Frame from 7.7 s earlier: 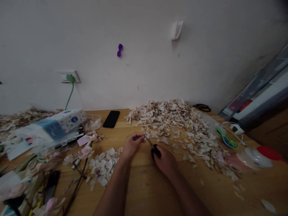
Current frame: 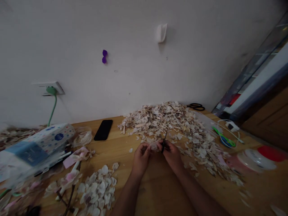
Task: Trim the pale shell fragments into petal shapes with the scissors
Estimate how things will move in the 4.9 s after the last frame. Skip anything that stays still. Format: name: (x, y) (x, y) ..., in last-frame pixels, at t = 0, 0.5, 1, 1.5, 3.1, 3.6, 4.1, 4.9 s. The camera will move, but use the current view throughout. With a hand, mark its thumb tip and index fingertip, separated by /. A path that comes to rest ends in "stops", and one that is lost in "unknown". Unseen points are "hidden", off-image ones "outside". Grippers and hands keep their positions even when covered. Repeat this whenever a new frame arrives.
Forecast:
black-handled scissors: (164, 143) (161, 147) (159, 148) (159, 148) (169, 145) hidden hidden (151, 152)
pale shell fragment: (153, 146) (153, 145) (154, 147) (154, 147) (151, 150) (146, 146) (143, 146) (138, 141)
left hand: (152, 147)/(150, 148) (152, 147)/(150, 143) (152, 148)/(152, 146) (152, 149)/(153, 148) (153, 149)/(154, 153) (148, 145)/(147, 143) (143, 145)/(142, 145) (138, 142)/(138, 141)
right hand: (159, 144)/(158, 142) (160, 150)/(157, 146) (160, 151)/(156, 148) (158, 150)/(156, 148) (164, 146)/(162, 144) unknown

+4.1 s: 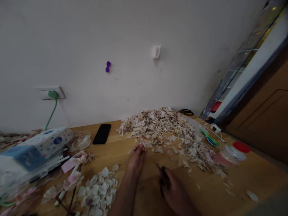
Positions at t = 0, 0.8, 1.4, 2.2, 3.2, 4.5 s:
pale shell fragment: (143, 147) (137, 143) (141, 144) (137, 142) (139, 143) (139, 144)
left hand: (142, 145)/(141, 146) (138, 143)/(137, 143) (141, 143)/(142, 145) (136, 142)/(134, 142) (138, 143)/(137, 143) (140, 144)/(140, 144)

